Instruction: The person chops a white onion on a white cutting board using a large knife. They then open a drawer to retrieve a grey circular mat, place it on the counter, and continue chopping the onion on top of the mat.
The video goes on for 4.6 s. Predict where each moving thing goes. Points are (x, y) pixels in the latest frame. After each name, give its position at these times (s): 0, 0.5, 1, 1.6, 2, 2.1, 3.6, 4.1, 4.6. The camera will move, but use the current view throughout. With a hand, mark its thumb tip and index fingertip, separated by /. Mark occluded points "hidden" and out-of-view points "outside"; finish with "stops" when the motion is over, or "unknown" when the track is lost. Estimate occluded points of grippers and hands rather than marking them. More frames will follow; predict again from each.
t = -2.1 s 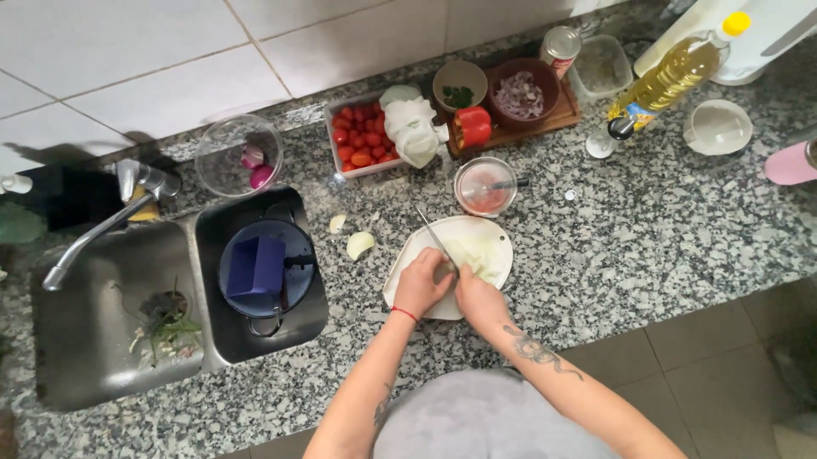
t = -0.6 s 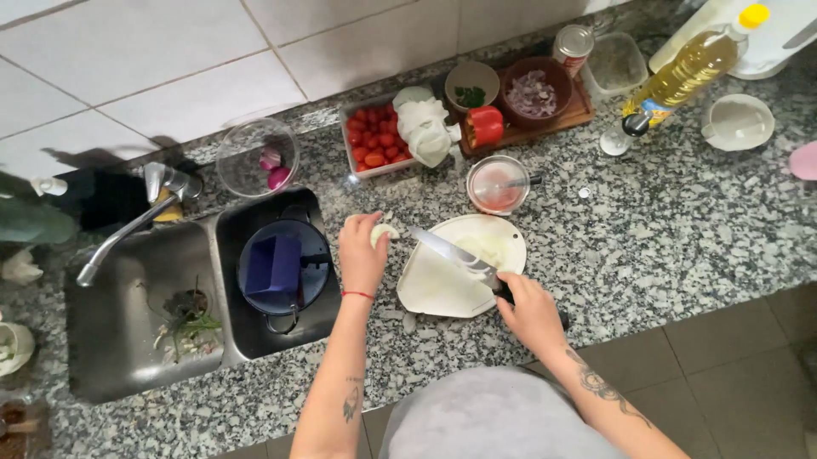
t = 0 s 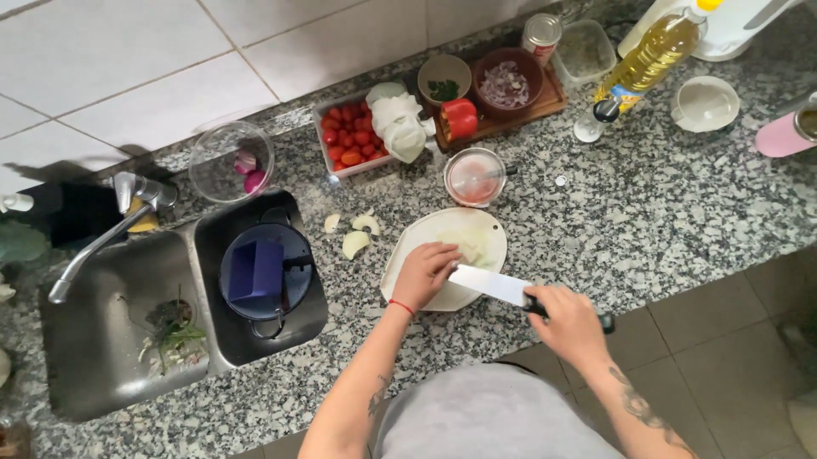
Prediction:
large black-handled knife: (523, 295) (571, 294) (589, 267) (558, 224) (575, 249) stops
left hand: (456, 264)/(463, 257) (476, 265)/(483, 249) (440, 258)/(446, 244) (424, 289)/(426, 271) (388, 290)/(384, 268) (390, 280)/(389, 264) (739, 405)/(739, 401) outside outside
right hand: (533, 313)/(527, 291) (593, 322)/(587, 304) (605, 298)/(608, 278) (534, 240)/(547, 226) (548, 277)/(553, 249) (584, 277)/(599, 251) unknown

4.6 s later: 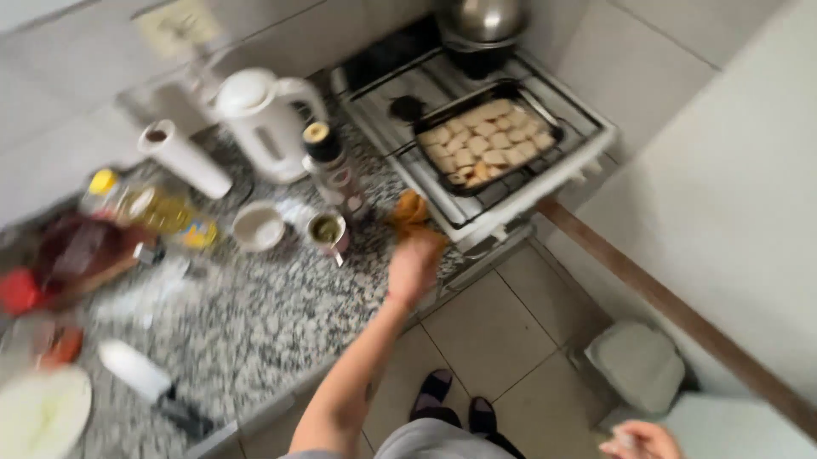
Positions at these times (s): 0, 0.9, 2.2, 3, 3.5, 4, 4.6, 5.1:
large black-handled knife: (156, 389) (156, 389) (156, 389) (156, 389) (142, 378) (146, 363) stops
white cutting board: (38, 414) (38, 414) (38, 414) (38, 414) (38, 414) (38, 414) (63, 434) (278, 401)
grey circular mat: hidden hidden (256, 427) outside outside outside outside outside
pile of chopped white onion: (38, 418) (38, 418) (38, 418) (38, 418) (38, 418) (38, 418) (65, 431) (284, 399)
left hand: (431, 250)/(436, 249) outside outside outside outside outside outside outside
right hand: (618, 445)/(624, 428) outside (273, 458)/(273, 458) outside (146, 417)/(124, 407) (59, 414)/(81, 392) (50, 451)/(61, 434) outside/(288, 443)

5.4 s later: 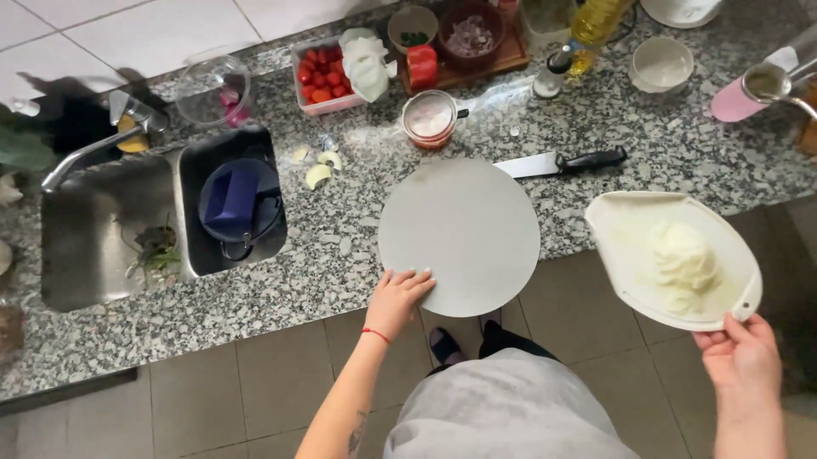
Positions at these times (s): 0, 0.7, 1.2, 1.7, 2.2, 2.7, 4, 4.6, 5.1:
large black-handled knife: (549, 163) (549, 163) (601, 150) (548, 165) (495, 84) (535, 68) (550, 174) (549, 159) (546, 154)
white cutting board: (674, 259) (438, 192) stops
grey circular mat: (460, 237) (453, 224) (449, 202) (447, 204) (444, 207) (438, 202) (427, 188) stops
pile of chopped white onion: (683, 261) (446, 191) stops
left hand: (411, 299)/(432, 284) (432, 289)/(385, 247) (420, 245)/(376, 212) (414, 239)/(410, 217) (420, 242)/(375, 206) (410, 230)/(364, 194) (165, 57)/outside unknown
right hand: (718, 320)/(732, 301) (522, 210)/(531, 205) (629, 163)/(627, 144) (565, 193)/(568, 196) (459, 113)/(472, 115) (501, 105)/(510, 103) (550, 197)/(564, 201) (548, 186)/(562, 191) (548, 181)/(561, 185)

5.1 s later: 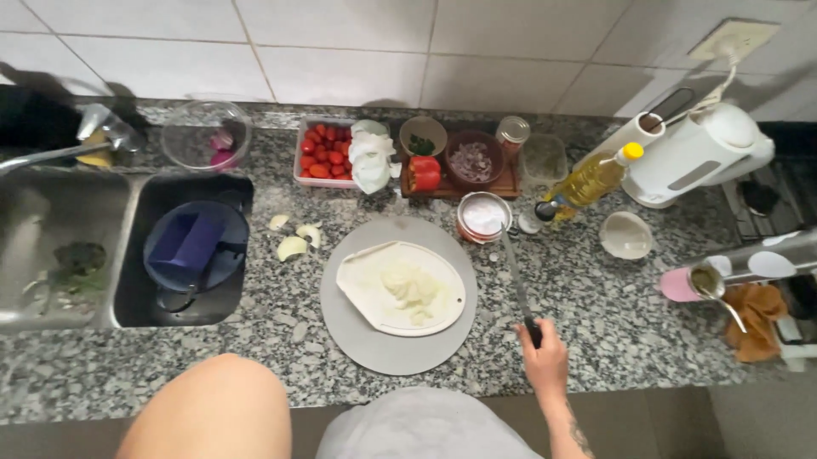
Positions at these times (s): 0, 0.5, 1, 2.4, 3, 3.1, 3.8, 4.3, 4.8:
large black-handled knife: (522, 301) (490, 310) (470, 298) (479, 284) (479, 284) (479, 284) (474, 285) (461, 283) (443, 308)
right hand: (519, 330)/(529, 333) (508, 340)/(512, 331) (483, 323)/(487, 319) unknown

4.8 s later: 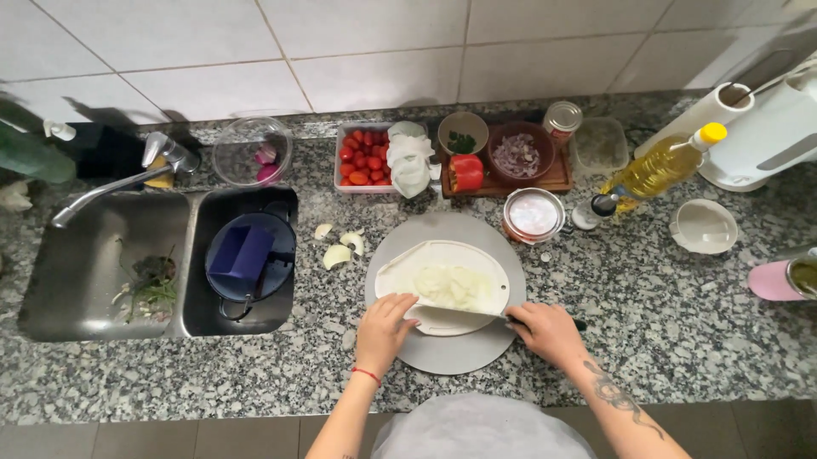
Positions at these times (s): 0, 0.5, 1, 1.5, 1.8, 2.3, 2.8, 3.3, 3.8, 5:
large black-handled knife: (493, 315) (480, 304) (474, 287) (471, 287) (475, 261) (474, 284) (473, 275) (477, 296) (471, 295) (471, 282)
left hand: (415, 318)/(416, 300) (417, 297)/(411, 300) (411, 288)/(404, 290) (412, 286)/(404, 289) (416, 261)/(410, 263) (412, 280)/(405, 282) (409, 279)/(404, 281) (409, 287)/(403, 291) (405, 290)/(401, 295) (405, 278)/(400, 283)
right hand: (510, 324)/(507, 315) (491, 305)/(496, 303) (482, 288)/(487, 285) (482, 287)/(487, 280) (486, 266)/(494, 260) (482, 285)/(489, 281) (478, 276)/(482, 269) (480, 294)/(491, 291) (477, 299)/(486, 296) (479, 286)/(488, 283)

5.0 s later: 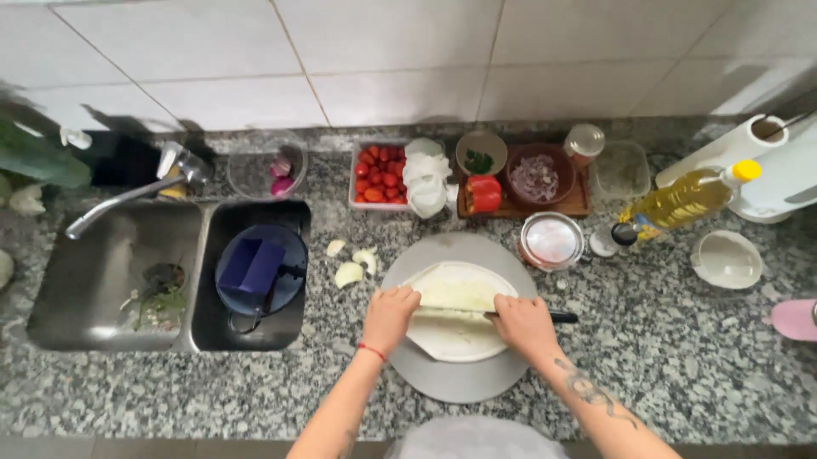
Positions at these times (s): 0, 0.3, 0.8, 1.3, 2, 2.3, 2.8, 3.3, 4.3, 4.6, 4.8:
large black-handled knife: (485, 314) (498, 291) (493, 317) (486, 301) (481, 294) (495, 327) (488, 312) (484, 310) (485, 319) (487, 306) (488, 306)
left hand: (418, 306)/(413, 312) (437, 281)/(432, 282) (430, 304)/(422, 308) (415, 301)/(415, 304) (413, 305)/(410, 307) (428, 322)/(423, 325) (425, 312)/(418, 314) (420, 309)/(413, 311) (424, 307)/(418, 308) stops
right hand: (493, 317)/(502, 314) (508, 294)/(517, 289) (501, 317)/(512, 316) (495, 300)/(501, 298) (488, 299)/(497, 292) (500, 330)/(512, 329) (495, 316)/(505, 316) (492, 312)/(500, 309) (492, 321)/(506, 322) (499, 310)/(507, 309) (496, 310)/(505, 310)

